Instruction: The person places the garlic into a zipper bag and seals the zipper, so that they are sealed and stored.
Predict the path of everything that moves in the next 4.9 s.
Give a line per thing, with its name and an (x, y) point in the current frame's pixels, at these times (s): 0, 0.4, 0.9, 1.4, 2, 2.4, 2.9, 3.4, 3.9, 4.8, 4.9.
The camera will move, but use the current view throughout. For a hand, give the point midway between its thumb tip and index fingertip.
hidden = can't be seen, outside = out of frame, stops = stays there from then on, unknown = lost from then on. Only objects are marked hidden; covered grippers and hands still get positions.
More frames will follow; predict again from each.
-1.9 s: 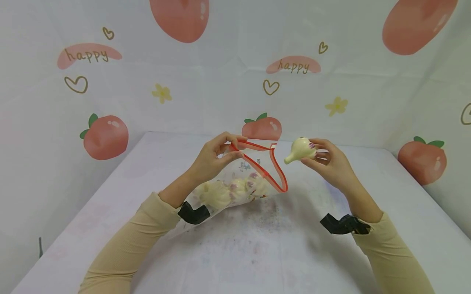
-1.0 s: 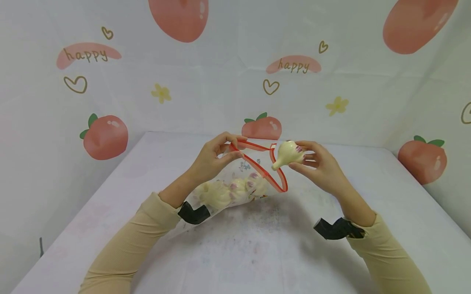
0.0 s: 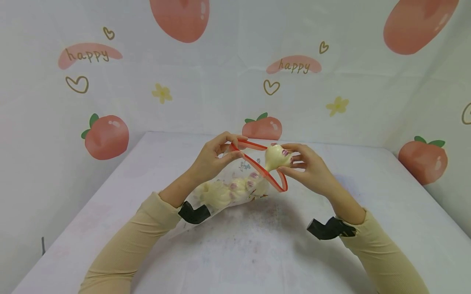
clear zipper bag with red seal: (234, 181) (234, 181) (234, 181) (234, 182) (234, 183) (234, 183) (234, 184) (234, 184) (234, 186) (234, 195) (234, 195)
white garlic bulb with purple marks: (277, 157) (273, 158) (269, 160) (265, 162) (257, 167) (253, 170) (237, 178) (237, 180) (238, 182) hidden hidden
left hand: (239, 153) (239, 153) (239, 153) (239, 154) (240, 153) (240, 153) (240, 154) (239, 155) (243, 159) (265, 184) (273, 194)
right hand: (278, 159) (276, 160) (271, 162) (268, 166) (263, 170) (260, 170) (261, 171) (274, 160) (271, 157) (275, 158) (275, 159)

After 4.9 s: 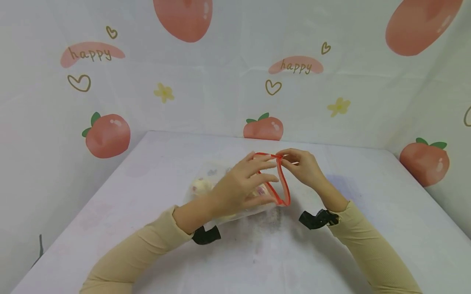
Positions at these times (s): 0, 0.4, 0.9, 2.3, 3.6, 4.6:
clear zipper bag with red seal: (235, 194) (232, 189) (238, 181) (248, 178) (257, 160) (248, 173)
left hand: (275, 194) (276, 216) (264, 200) (249, 212) (226, 176) (236, 207)
right hand: (276, 159) (280, 159) (293, 160) (301, 162) (304, 147) (301, 171)

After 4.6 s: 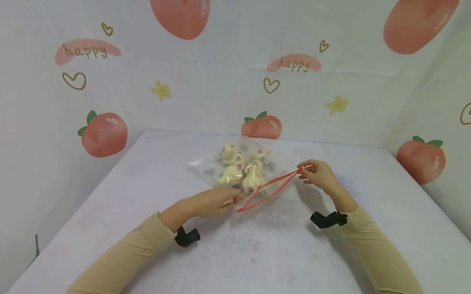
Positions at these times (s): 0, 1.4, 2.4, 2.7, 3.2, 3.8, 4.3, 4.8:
left hand: (234, 206) (286, 151) (293, 153) (291, 153) (290, 155) (289, 153) stops
right hand: (299, 170) (295, 159) (291, 157) (290, 157) (291, 159) (291, 164) (290, 168) (288, 172)

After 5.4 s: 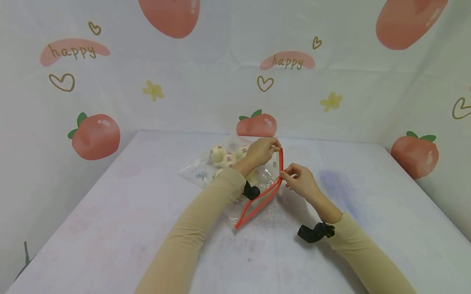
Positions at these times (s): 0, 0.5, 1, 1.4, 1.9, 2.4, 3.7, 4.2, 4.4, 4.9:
clear zipper bag with red seal: (234, 173) (234, 173) (233, 174) (230, 174) (228, 174) (225, 175) (221, 174) (220, 175) (220, 176) (236, 174)
left hand: (279, 150) (277, 148) (276, 146) (273, 143) (269, 141) (265, 135) (252, 122) (255, 127) (256, 130) (214, 140)
right hand: (281, 176) (279, 179) (275, 181) (269, 186) (262, 195) (257, 203) (251, 218) (249, 199) (253, 189) (272, 184)

